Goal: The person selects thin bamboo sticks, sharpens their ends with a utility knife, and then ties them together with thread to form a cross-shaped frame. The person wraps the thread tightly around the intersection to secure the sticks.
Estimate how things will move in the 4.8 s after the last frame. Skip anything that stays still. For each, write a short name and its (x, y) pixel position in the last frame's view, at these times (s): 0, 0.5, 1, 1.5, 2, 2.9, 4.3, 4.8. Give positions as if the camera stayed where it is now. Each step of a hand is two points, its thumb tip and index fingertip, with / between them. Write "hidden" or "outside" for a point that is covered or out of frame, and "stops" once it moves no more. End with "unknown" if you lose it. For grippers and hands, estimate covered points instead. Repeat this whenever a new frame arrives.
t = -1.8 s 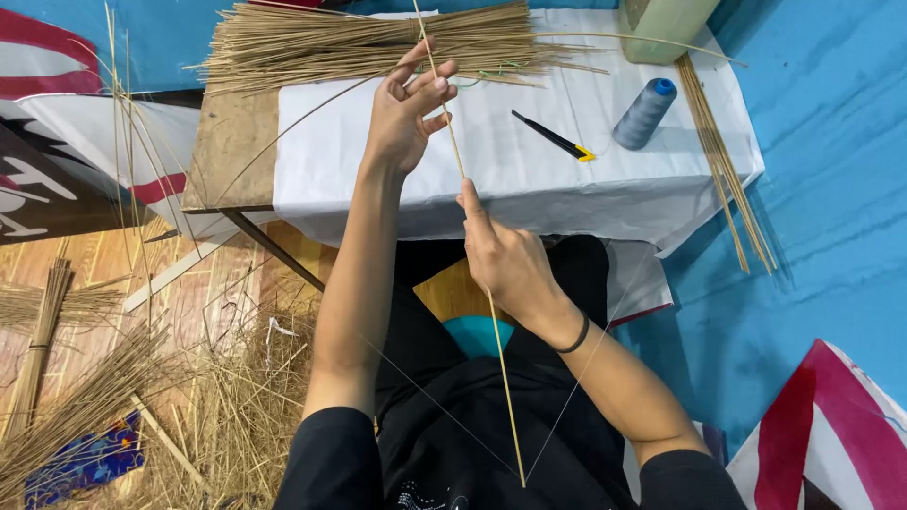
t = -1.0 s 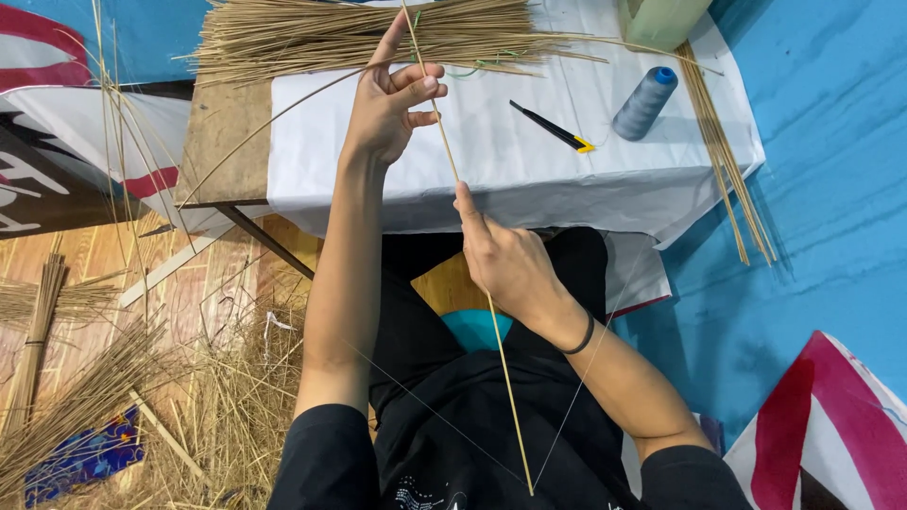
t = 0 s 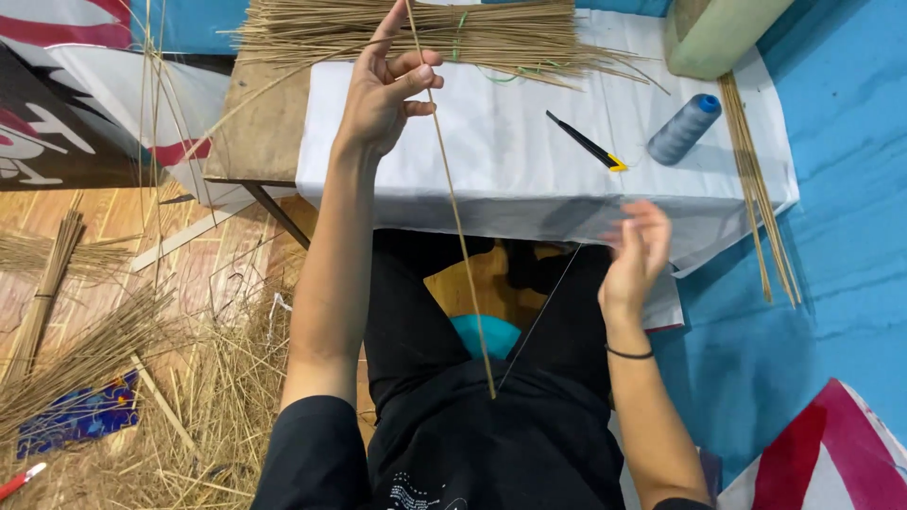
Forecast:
bamboo cross kite frame with thread: (442, 149) (484, 144) (473, 128) (425, 122) (49, 68) hidden hidden hidden
left hand: (432, 70)/(401, 5) (485, 76)/(466, 20) (316, 159)/(304, 143) (438, 156)/(429, 136) (63, 109)/(55, 94) (444, 99)/(444, 92) (478, 99)/(479, 97) (481, 98)/(482, 96)
right hand: (627, 222)/(633, 211) (483, 209)/(475, 188) (472, 181)/(468, 159) (438, 192)/(425, 177) (423, 320)/(412, 315) (449, 275)/(442, 276) (735, 124)/(737, 132) (745, 117)/(743, 133)

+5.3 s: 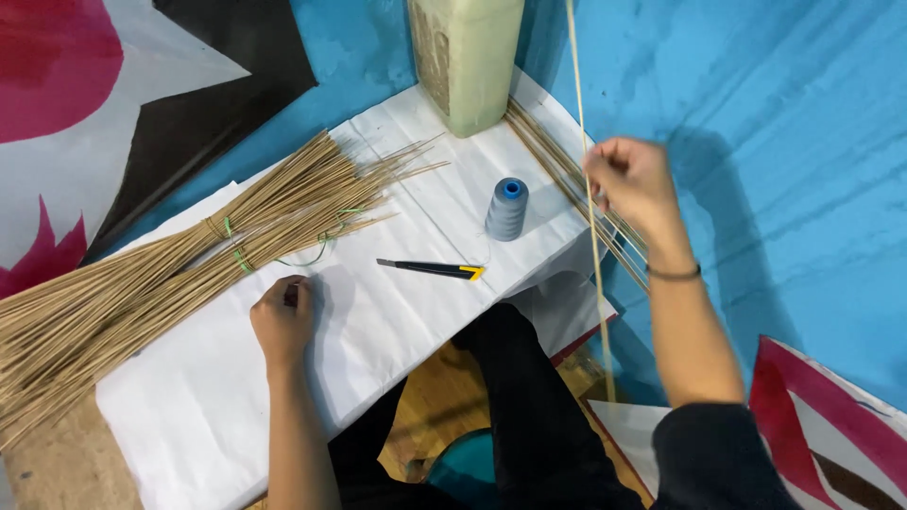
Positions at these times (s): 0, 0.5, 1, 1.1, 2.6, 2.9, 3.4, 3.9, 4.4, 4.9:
thin bamboo stick: (590, 191) (307, 242) (286, 263) (289, 275) outside outside outside outside (8, 339) outside
black and yellow utility knife: (434, 268) (434, 268) (412, 259) (406, 255) (192, 196) (177, 204) (171, 205) (161, 203) (140, 191) (189, 191)
left hand: (301, 284)/(302, 281) (303, 268)/(320, 232) (267, 354)/(266, 310) (241, 362)/(245, 321) (137, 226)/(141, 214) (127, 235)/(140, 207) (123, 234)/(138, 211) (114, 231)/(124, 207) (118, 213)/(129, 207) (115, 223)/(114, 205)
right hand: (588, 158)/(586, 166) (378, 345)/(377, 347) (416, 265)/(424, 258) (412, 258)/(415, 250) (211, 203)/(169, 190) (195, 216)/(154, 200) (188, 218)/(143, 198) (181, 215)/(134, 193) (172, 194)/(134, 161) (185, 209)/(154, 165)

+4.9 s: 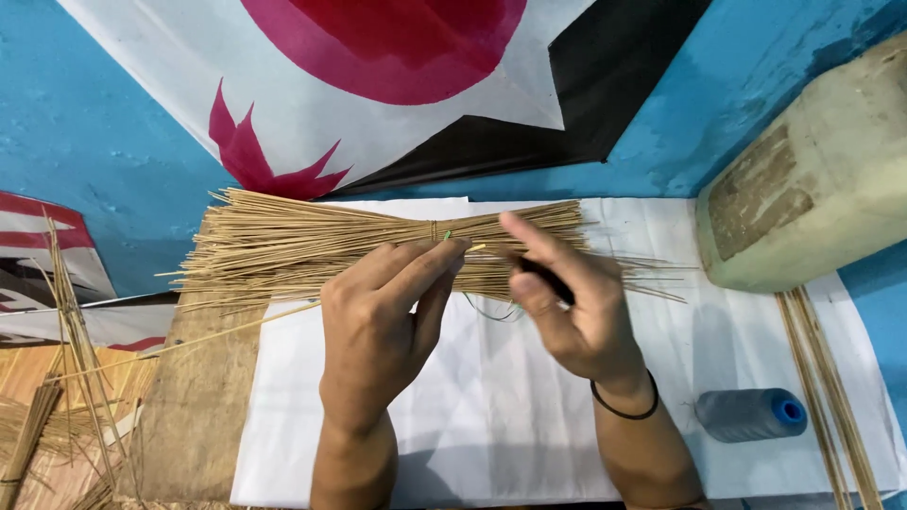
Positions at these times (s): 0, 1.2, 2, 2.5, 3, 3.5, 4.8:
thin bamboo stick: (291, 313) (302, 311) (292, 338) (294, 304) (302, 302) (303, 314) (295, 297)
black and yellow utility knife: (541, 275) (538, 282) (610, 213) (534, 280) (529, 282) (532, 276) (609, 242)
left hand: (451, 260)/(462, 243) (451, 272)/(471, 250) (450, 286)/(469, 281) (447, 276)/(465, 267) (440, 268)/(467, 258) (461, 298)/(483, 304) (466, 282)/(476, 286)
right hand: (516, 281)/(508, 217) (510, 292)/(495, 234) (589, 204)/(588, 166) (502, 286)/(483, 243) (514, 286)/(475, 246) (506, 273)/(478, 229) (593, 241)/(590, 193)

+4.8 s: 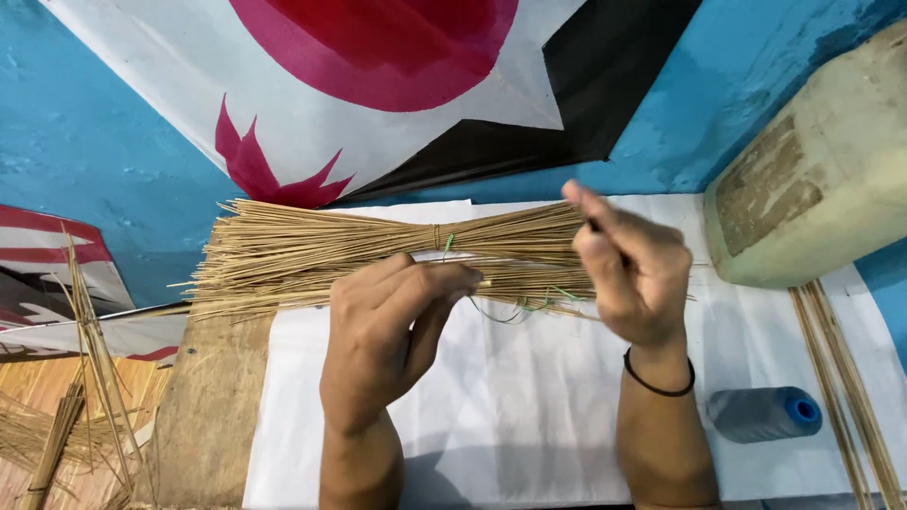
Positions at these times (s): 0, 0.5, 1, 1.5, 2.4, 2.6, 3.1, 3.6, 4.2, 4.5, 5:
thin bamboo stick: (291, 299) (300, 283) (301, 285) (301, 285) (310, 294) (309, 298) (311, 296) (309, 304) stops
black and yellow utility knife: (602, 238) (520, 291) (523, 289) (520, 292) (558, 268) (516, 277) (508, 268) (564, 263) (492, 250) (584, 238) (486, 263)
left hand: (459, 281)/(468, 285) (456, 272)/(471, 275) (461, 276)/(479, 279) (454, 275)/(474, 275) (465, 267)/(477, 267) (453, 258)/(464, 253) (447, 252)/(461, 251) (448, 248)/(456, 245) (442, 247)/(453, 237) (444, 253)/(449, 244) (439, 251)/(447, 243)
right hand: (587, 237)/(582, 189) (517, 302)/(489, 257) (515, 295)/(491, 253) (514, 300)/(487, 255) (538, 272)/(518, 225) (506, 285)/(483, 240) (504, 274)/(484, 232) (536, 260)/(519, 212) (497, 250)/(494, 212) (572, 228)/(573, 178) (484, 269)/(481, 223)

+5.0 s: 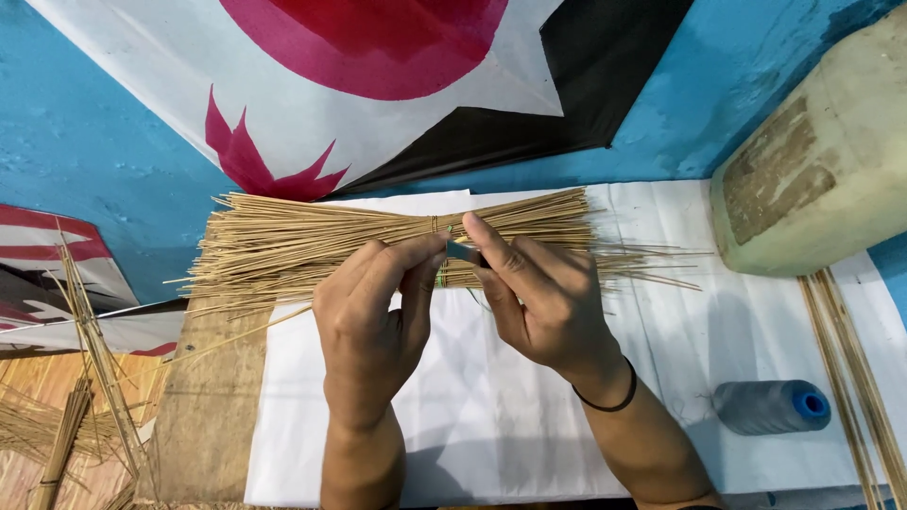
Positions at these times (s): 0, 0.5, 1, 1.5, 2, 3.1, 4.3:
black and yellow utility knife: (482, 259) (602, 218) (489, 261) (553, 218) (479, 257) (478, 253) (506, 248)
right hand: (481, 266)/(476, 218) (586, 201)/(593, 150) (489, 269)/(479, 219) (547, 222)/(551, 170) (482, 263)/(474, 217) (480, 260)/(476, 215) (507, 256)/(500, 207)

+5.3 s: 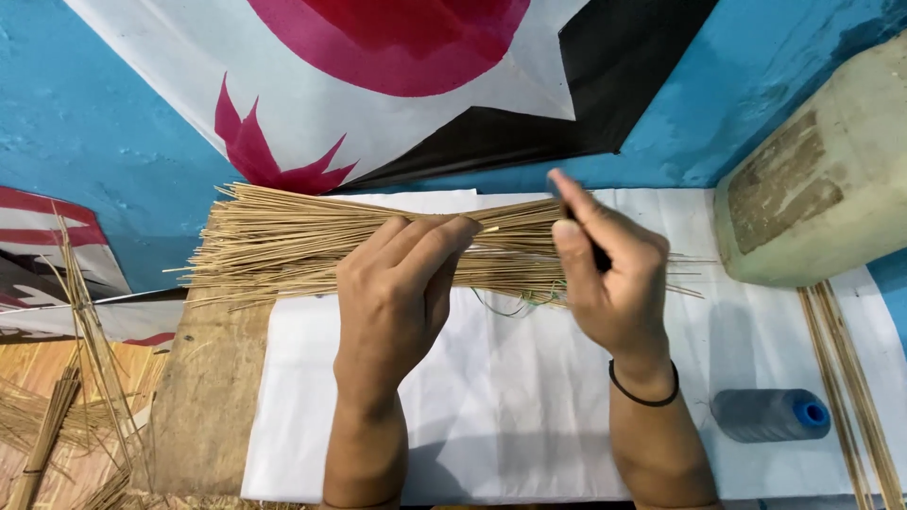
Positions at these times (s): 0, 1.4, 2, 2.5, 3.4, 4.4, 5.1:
thin bamboo stick: (305, 288) (305, 254) (290, 268) (292, 254) (300, 255) (301, 270) (309, 267)
black and yellow utility knife: (584, 234) (521, 274) (691, 183) (517, 283) (533, 285) (656, 215) (587, 265)
left hand: (455, 233)/(470, 229) (457, 253)/(479, 255) (452, 268)/(462, 269) (465, 260)/(472, 260) (468, 267)/(485, 268) (465, 251)/(471, 253) (502, 251)/(489, 217)
right hand: (561, 225)/(558, 174) (519, 274)/(502, 231) (689, 188)/(699, 134) (512, 293)/(495, 243) (528, 291)/(506, 246) (654, 229)/(640, 162) (533, 242)/(534, 244)

